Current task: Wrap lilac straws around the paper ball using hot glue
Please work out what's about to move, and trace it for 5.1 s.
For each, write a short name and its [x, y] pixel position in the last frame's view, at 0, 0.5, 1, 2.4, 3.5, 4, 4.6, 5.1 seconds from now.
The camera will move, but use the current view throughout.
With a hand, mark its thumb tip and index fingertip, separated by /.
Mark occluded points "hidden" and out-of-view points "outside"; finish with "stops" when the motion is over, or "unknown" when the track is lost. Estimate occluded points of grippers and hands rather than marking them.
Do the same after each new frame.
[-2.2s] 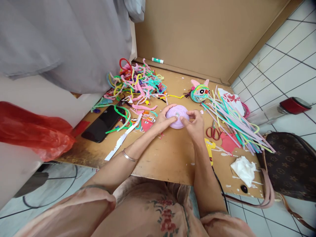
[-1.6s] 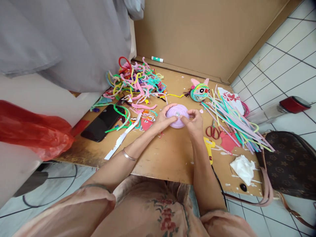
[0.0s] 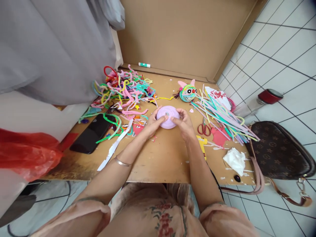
yellow hot glue gun: [202, 143] [202, 143] [202, 143] [202, 143] [207, 139] [193, 107] [192, 112] [191, 112]
right hand: [170, 117]/[177, 111] [171, 118]/[178, 112] [172, 118]/[178, 112] [171, 117]/[177, 110] [201, 143]/[206, 143] [192, 115]/[197, 114] [192, 119]/[195, 117] [191, 119]/[194, 117]

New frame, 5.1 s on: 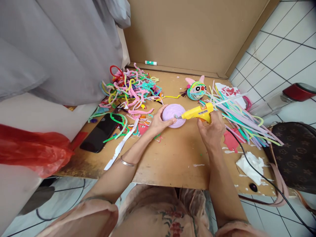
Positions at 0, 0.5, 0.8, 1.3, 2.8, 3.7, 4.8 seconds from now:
lilac wrapped paper ball: [174, 116] [174, 116] [174, 116] [175, 118] [177, 126] [179, 125] [180, 124]
yellow hot glue gun: [200, 112] [200, 112] [200, 112] [207, 118] [210, 124] stops
left hand: [176, 120]/[168, 105] [176, 120]/[168, 105] [176, 120]/[168, 105] [175, 119]/[170, 107] [175, 121]/[179, 114] [177, 120]/[178, 112] [177, 119]/[177, 112]
right hand: [200, 120]/[203, 117] [200, 119]/[203, 116] [199, 120]/[205, 122] [205, 122]/[213, 120] [180, 127]/[187, 118] [182, 126]/[188, 117] [183, 125]/[190, 115]

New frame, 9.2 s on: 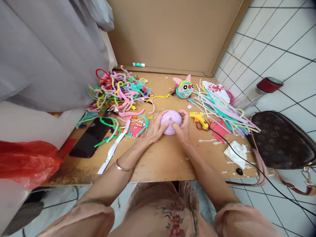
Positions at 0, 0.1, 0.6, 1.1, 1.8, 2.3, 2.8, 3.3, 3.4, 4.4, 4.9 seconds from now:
lilac wrapped paper ball: [171, 122] [171, 122] [171, 116] [170, 117] [170, 117] [170, 118] [170, 117] [170, 117] [170, 117] [168, 117] [166, 117]
left hand: [168, 122]/[168, 111] [168, 122]/[168, 111] [168, 113]/[168, 105] [169, 117]/[168, 109] [165, 118]/[165, 109] [168, 120]/[165, 108] [167, 120]/[163, 107] [167, 118]/[165, 108] [167, 118]/[165, 108] [166, 120]/[163, 108] [165, 119]/[160, 106]

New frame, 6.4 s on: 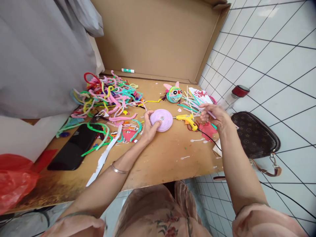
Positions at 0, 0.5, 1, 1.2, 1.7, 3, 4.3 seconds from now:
yellow hot glue gun: [188, 120] [188, 120] [188, 120] [188, 120] [188, 120] [191, 110] [182, 115]
lilac pipe cleaner straw: [208, 113] [225, 92] [182, 158] [200, 159] [171, 160] [157, 135] [157, 135]
left hand: [160, 122]/[153, 113] [158, 122]/[155, 113] [158, 121]/[159, 111] [158, 120]/[157, 110] [153, 116]/[150, 109] [156, 118]/[156, 111] [157, 117]/[160, 110]
right hand: [203, 110]/[199, 108] [213, 96]/[215, 98] [174, 134]/[168, 130] [180, 135]/[173, 130] [174, 135]/[168, 133] [186, 116]/[193, 113] [182, 120]/[184, 116]

